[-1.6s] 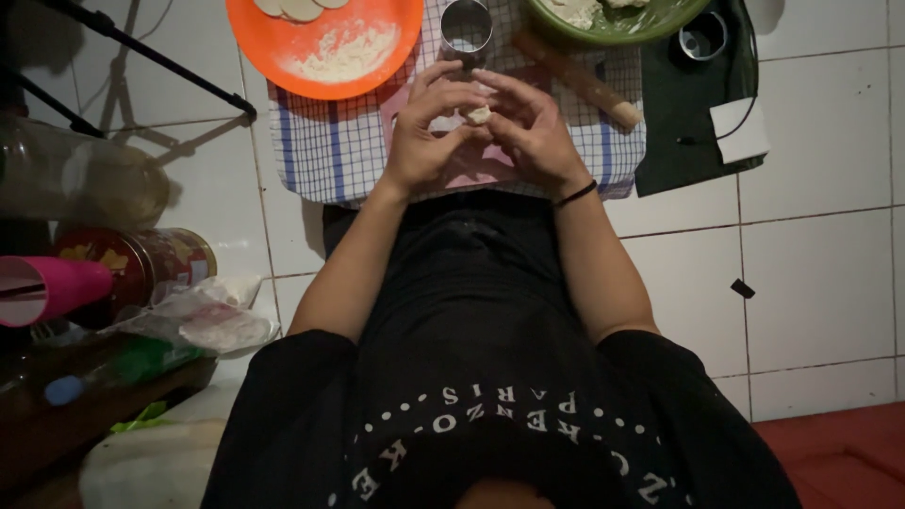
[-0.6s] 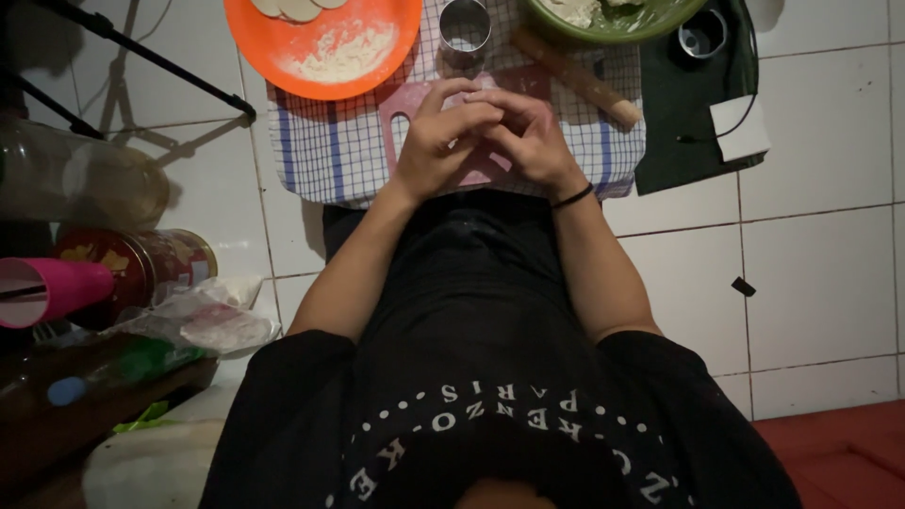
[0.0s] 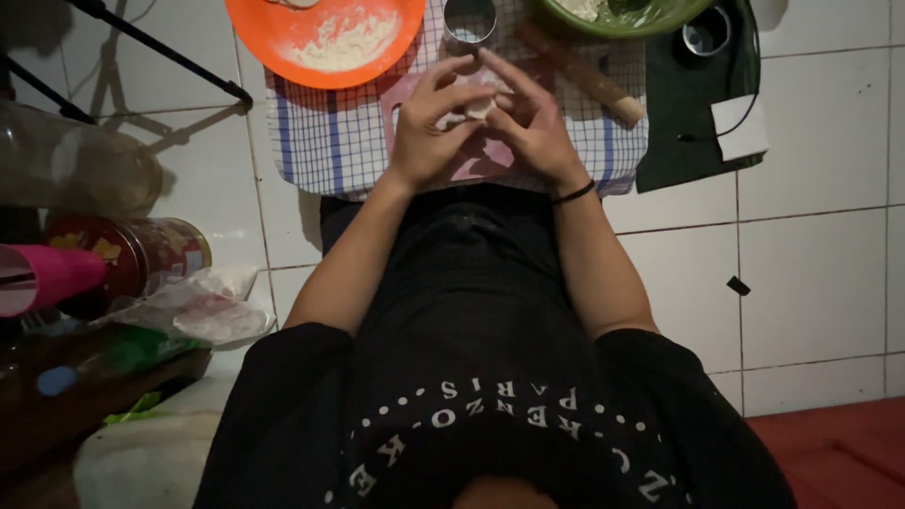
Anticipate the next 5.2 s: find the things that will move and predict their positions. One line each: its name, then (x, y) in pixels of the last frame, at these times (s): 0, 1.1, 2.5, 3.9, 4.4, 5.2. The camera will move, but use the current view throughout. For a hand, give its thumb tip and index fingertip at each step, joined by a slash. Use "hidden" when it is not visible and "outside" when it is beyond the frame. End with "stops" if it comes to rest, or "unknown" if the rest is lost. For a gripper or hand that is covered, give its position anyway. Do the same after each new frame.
small piece of white dough: (479, 107) (480, 108) (471, 107) hidden hidden (297, 65)
left hand: (485, 122)/(493, 90) (482, 127)/(489, 84) (474, 124)/(478, 96) (299, 78)/(288, 50) (286, 76)/(284, 58) (296, 76)/(270, 51)
right hand: (482, 119)/(486, 53) (488, 109)/(488, 97) (482, 108)/(496, 47) (396, 46)/(393, 38) unknown

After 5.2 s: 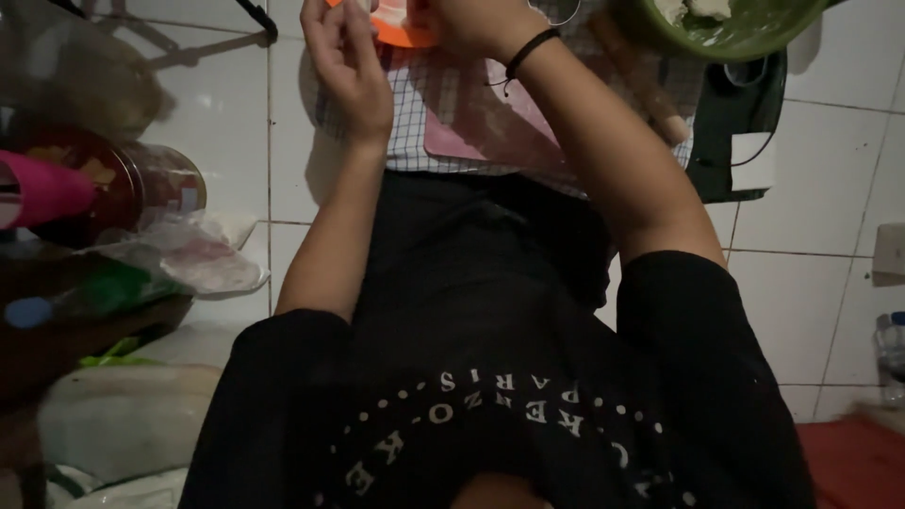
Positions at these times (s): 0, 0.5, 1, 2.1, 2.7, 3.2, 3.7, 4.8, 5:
left hand: (355, 18)/outside (356, 18)/outside (365, 21)/outside (388, 39)/(389, 27) (389, 34)/(388, 21) (376, 21)/outside (377, 30)/outside (378, 37)/(375, 22) (379, 37)/(376, 27)
right hand: (422, 15)/(425, 27) (425, 13)/(428, 12) (504, 19)/(511, 42) (537, 91)/(548, 92) (517, 77)/(512, 62) unknown

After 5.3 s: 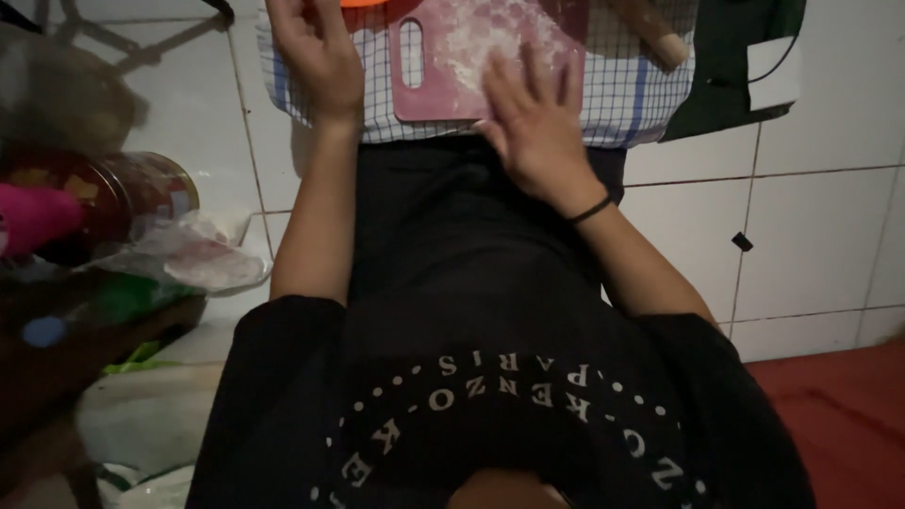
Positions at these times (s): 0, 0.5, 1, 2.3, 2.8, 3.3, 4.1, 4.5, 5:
small piece of white dough: hidden hidden hidden outside outside outside (542, 29) (552, 29) (526, 22)
left hand: outside outside outside outside outside outside (393, 6)/outside (389, 2)/(361, 7) (507, 51)/(521, 7)
right hand: (475, 118)/(487, 60) (459, 131)/(470, 64) (452, 92)/(463, 27) outside outside outside (536, 32)/(537, 19) (541, 40)/(553, 17) (541, 43)/(534, 7)

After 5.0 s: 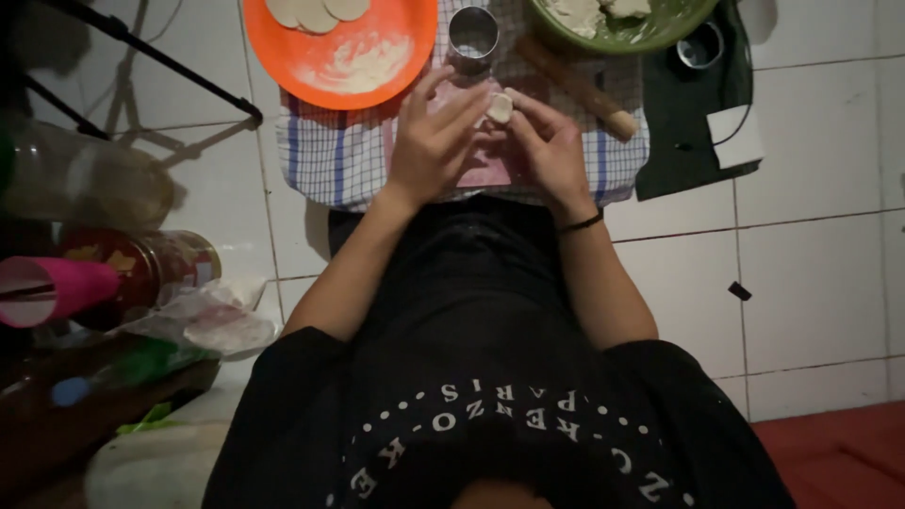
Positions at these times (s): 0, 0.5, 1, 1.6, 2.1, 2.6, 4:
small piece of white dough: (499, 107) (486, 116) (485, 118) (482, 123) (482, 112) (487, 114) (479, 116)
right hand: (512, 121)/(505, 95) (496, 131)/(496, 105) (488, 133)/(491, 122) (491, 126)/(493, 121) (481, 126)/(485, 99) (488, 121)/(493, 113) (479, 134)/(488, 106)

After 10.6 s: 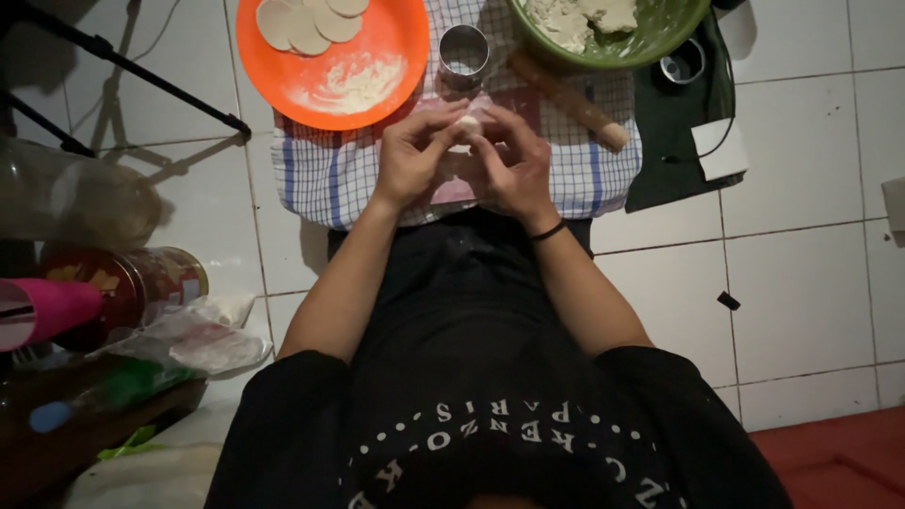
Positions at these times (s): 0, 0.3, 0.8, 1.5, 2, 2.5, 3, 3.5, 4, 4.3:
left hand: (465, 127)/(464, 113) (458, 125)/(456, 108) (466, 127)/(466, 113) (458, 129)/(465, 110) (464, 138)/(466, 117) (462, 138)/(462, 109) (457, 133)/(456, 117) (457, 132)/(453, 114) (466, 137)/(454, 92) (458, 131)/(447, 97)
right hand: (474, 139)/(476, 117) (473, 141)/(474, 129) (459, 147)/(464, 127) (464, 151)/(476, 98) (465, 154)/(467, 106) (467, 149)/(475, 108) (470, 145)/(479, 102) (469, 150)/(476, 101) (486, 139)/(483, 128) (464, 154)/(472, 98)

